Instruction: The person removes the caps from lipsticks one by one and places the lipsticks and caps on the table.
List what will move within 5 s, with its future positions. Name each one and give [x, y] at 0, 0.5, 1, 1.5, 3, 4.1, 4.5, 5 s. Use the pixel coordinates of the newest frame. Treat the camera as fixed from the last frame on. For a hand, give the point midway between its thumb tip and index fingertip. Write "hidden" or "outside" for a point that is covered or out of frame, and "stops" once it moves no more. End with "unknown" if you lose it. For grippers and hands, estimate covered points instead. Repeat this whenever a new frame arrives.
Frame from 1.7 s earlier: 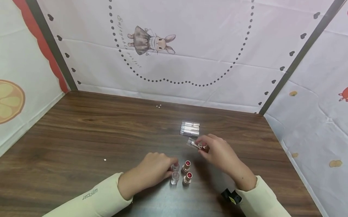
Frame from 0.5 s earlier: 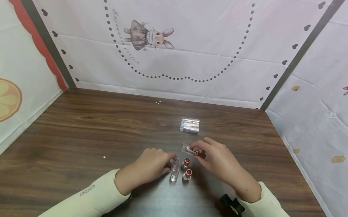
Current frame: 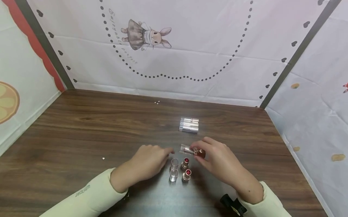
red and silver lipstick: [196, 151] [191, 156] [190, 157] stops
clear lipstick cap: [185, 149] [181, 154] [180, 155] stops
left hand: [165, 154] [174, 147] [178, 155] stops

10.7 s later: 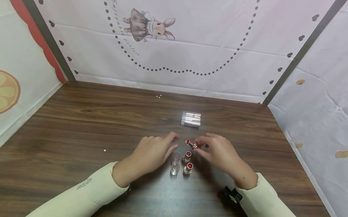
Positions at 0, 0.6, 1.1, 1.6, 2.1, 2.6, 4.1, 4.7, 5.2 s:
left hand: [171, 142] [168, 145] [165, 149] [165, 149] [168, 146] [168, 146] [167, 147] [166, 144] [167, 144]
right hand: [187, 147] [186, 151] [186, 152] [185, 154] [184, 150] [183, 151] [187, 126] stops

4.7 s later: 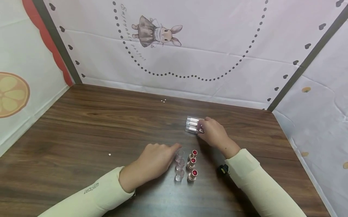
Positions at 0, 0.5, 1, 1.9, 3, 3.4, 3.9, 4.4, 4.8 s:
red and silver lipstick: [196, 130] [196, 132] [198, 140] [198, 153] [197, 154] [197, 154] [197, 153] [199, 151] [201, 148]
clear lipstick cap: [190, 129] [189, 131] [189, 138] [189, 152] [188, 153] [188, 153] [188, 152] [188, 150] [185, 146]
left hand: [171, 149] [172, 149] [175, 140] [182, 153] [185, 153] [185, 153] [185, 152] [184, 150] [181, 145]
right hand: [192, 132] [191, 133] [193, 141] [192, 154] [189, 155] [189, 155] [190, 154] [193, 152] [195, 149]

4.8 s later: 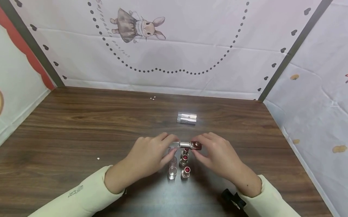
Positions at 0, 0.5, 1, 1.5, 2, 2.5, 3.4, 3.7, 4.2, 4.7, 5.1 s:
clear lipstick cap: [173, 145] [171, 142] [168, 138] [168, 139] [169, 141] stops
red and silver lipstick: [188, 121] [188, 121] [188, 121] [188, 121] [188, 121] [188, 121] [186, 121] [186, 122] [187, 124] [190, 127] [197, 126]
clear lipstick cap: [182, 120] [182, 120] [182, 120] [182, 120] [182, 120] [182, 120] [180, 120] [181, 121] [182, 123] [184, 125] [190, 123]
left hand: [171, 144] [167, 139] [163, 136] [164, 139] [164, 143] [164, 144] [164, 144] [163, 145] [163, 146] [162, 146] [161, 141]
right hand: [185, 147] [184, 144] [183, 144] [181, 145] [180, 146] [182, 146] [182, 121] [182, 122] [182, 124] [184, 126] [190, 127]

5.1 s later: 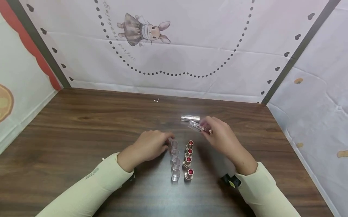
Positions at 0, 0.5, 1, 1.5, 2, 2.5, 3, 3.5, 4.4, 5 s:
red and silver lipstick: [201, 128] [196, 137] [190, 146] stops
clear lipstick cap: [194, 125] [187, 134] [180, 144] stops
left hand: [164, 142] [165, 131] [179, 143] [179, 146] stops
right hand: [194, 129] [189, 138] [183, 146] [181, 146] [181, 147] stops

